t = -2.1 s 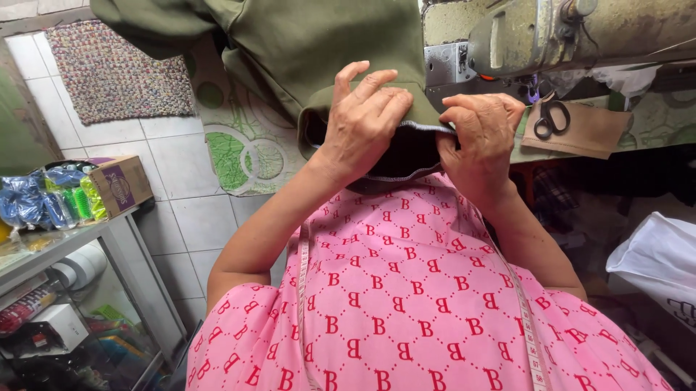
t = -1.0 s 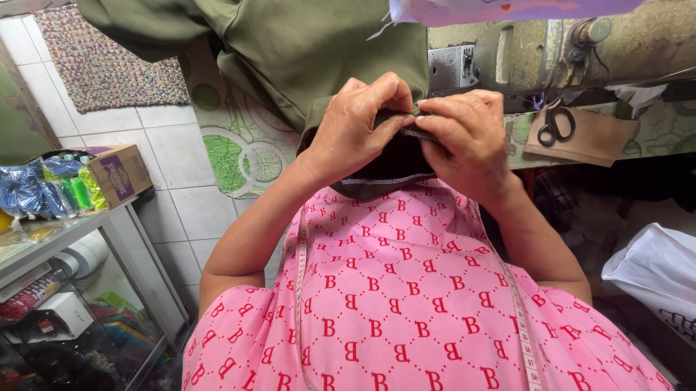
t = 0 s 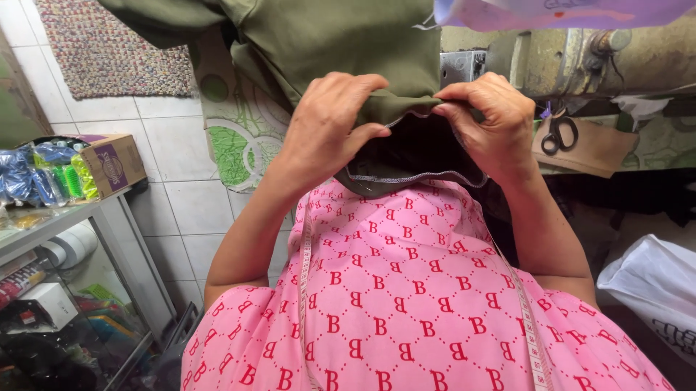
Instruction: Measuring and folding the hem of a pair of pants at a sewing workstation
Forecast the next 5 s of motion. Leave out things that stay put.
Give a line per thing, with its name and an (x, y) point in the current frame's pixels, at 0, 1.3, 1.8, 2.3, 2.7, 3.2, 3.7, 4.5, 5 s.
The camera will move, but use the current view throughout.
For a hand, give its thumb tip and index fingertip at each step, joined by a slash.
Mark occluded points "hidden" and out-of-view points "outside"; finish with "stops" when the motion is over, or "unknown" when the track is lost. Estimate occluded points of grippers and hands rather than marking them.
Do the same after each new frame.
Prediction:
olive green pants: (337, 60) (333, 62) (332, 53) outside (315, 38) (306, 11) outside (303, 14) (298, 17)
sewing pin: hidden hidden hidden hidden hidden hidden outside (407, 105) (403, 108)
left hand: (386, 129)/(380, 91) (390, 115)/(379, 84) (387, 109)/(386, 99) (389, 89)/(393, 81) (393, 81)/(393, 77) (396, 85)/(390, 86) (399, 88)/(396, 85) (395, 107)/(402, 99) (394, 107)/(400, 103)
right hand: (432, 102)/(440, 98) (438, 99)/(442, 97) (444, 98)/(449, 96) (439, 89)/(444, 81) (680, 99)/(684, 96) outside outside (426, 112)/(419, 109) (417, 115)/(408, 108)

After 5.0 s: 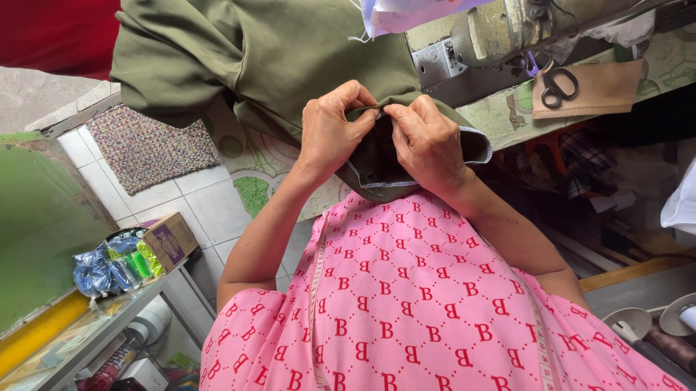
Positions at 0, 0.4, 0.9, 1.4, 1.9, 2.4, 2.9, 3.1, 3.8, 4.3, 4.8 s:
left hand: (373, 115)/(377, 109) (373, 116)/(379, 111) (373, 122)/(382, 116) (365, 122)/(368, 111) (424, 120)/(421, 101) (422, 116)/(415, 108) (412, 112)/(411, 103) (405, 103)/(402, 96) (409, 98)/(401, 98) (410, 91)/(403, 92) (405, 103)/(409, 96)
right hand: (396, 115)/(386, 111) (398, 112)/(389, 109) (390, 120)/(386, 115) (444, 120)/(443, 115) (450, 117)/(449, 115) (421, 124)/(425, 103) (426, 110)/(426, 102) (515, 75)/(513, 72) outside (667, 54)/(684, 57) (435, 106)/(427, 105)

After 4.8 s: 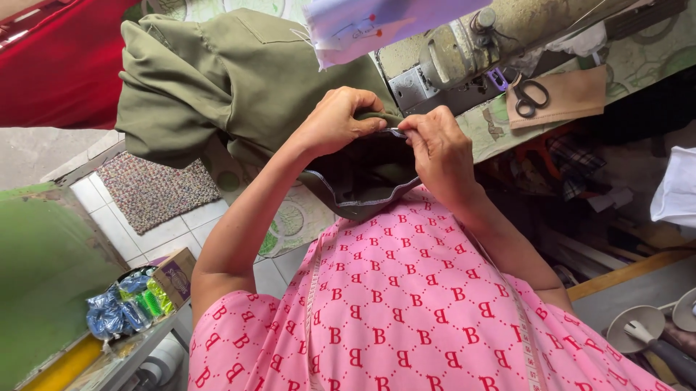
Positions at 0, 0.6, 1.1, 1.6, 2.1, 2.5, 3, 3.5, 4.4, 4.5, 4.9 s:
olive green pants: (256, 103) (254, 101) (252, 103) (254, 109) (254, 118) (243, 131) (266, 169) (236, 175) (287, 148) (279, 143) (290, 141)
left hand: (382, 127)/(385, 120) (380, 127)/(383, 121) (376, 131)/(382, 125) (380, 137)/(383, 131) (355, 106)/(365, 102) (311, 106)/(338, 104) (258, 225)/(273, 206) (348, 141)/(361, 129) (339, 197)/(354, 190) (328, 169)/(339, 166) (320, 184)/(311, 173)
right hand: (409, 127)/(401, 126) (398, 128)/(391, 124) (403, 128)/(397, 126) (393, 139)/(393, 132) (325, 201)/(317, 186) (347, 216)/(349, 228) (473, 236)/(468, 252) (347, 262)/(332, 263) (419, 165)/(395, 157) (417, 158)/(409, 154) (430, 175)/(433, 174)

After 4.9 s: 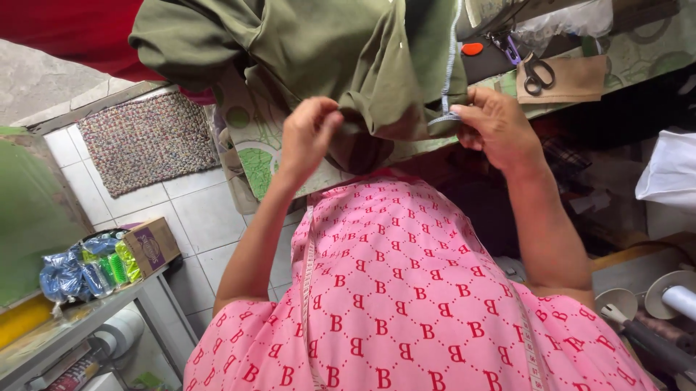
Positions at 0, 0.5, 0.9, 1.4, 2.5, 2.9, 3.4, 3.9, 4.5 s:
olive green pants: (321, 60) (296, 47) (283, 48) (312, 39) (293, 41) (293, 39) (291, 43) (289, 39) (287, 50)
left hand: (340, 116)/(333, 101) (294, 92)/(299, 70) (365, 10)/(345, 6) (294, 112)/(305, 80) (283, 107)/(305, 83) (353, 92)/(333, 63) (363, 73)/(357, 68) (355, 63)/(354, 66) (327, 85)/(328, 74)
right hand: (452, 110)/(456, 110) (397, 153)/(396, 147) (400, 156)/(415, 158) (497, 91)/(483, 76) (413, 76)/(413, 64) (412, 69)/(413, 61) (415, 66)/(416, 57) (362, 72)/(365, 56) (386, 59)/(382, 49)

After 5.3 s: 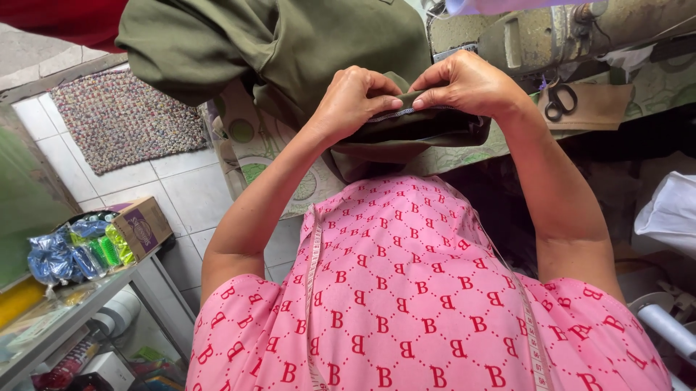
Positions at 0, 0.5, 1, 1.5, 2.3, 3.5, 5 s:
olive green pants: (294, 60) (302, 39) (309, 44) (318, 41) (310, 46) (312, 43) (318, 46)
sewing pin: hidden hidden hidden hidden (471, 114) (414, 104) hidden
left hand: (399, 103)/(401, 104) (407, 99)/(405, 101) (400, 99)/(397, 101) (410, 98)/(404, 106) (406, 107)/(408, 102) (406, 107)/(410, 103) (346, 114)/(349, 111)
right hand: (414, 106)/(407, 100) (415, 103)/(413, 98) (604, 62)/(605, 52) outside (484, 117)/(488, 105) (424, 103)/(421, 100) (467, 112)/(462, 98)

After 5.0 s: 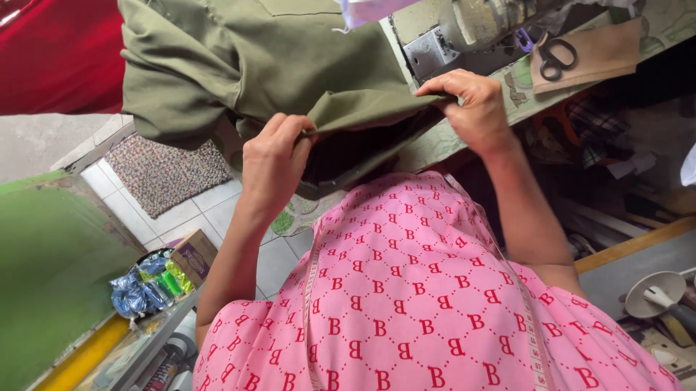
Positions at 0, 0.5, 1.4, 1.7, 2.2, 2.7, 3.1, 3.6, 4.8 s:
olive green pants: (266, 81) (262, 88) (249, 78) (251, 76) (264, 79) (267, 80) (269, 79) (260, 83) (258, 80)
left hand: (309, 135)/(309, 132) (325, 149)/(307, 139) (371, 113)/(373, 109) (371, 107)/(367, 107) (374, 107)/(372, 110) (376, 108)/(372, 111) (376, 107)/(373, 110) (379, 117)/(381, 112) (377, 122)/(377, 119)
right hand: (431, 103)/(419, 92) (405, 98)/(400, 90) (407, 102)/(402, 89) (567, 14)/(568, 8) outside outside outside (404, 115)/(406, 118) (388, 114)/(391, 116)

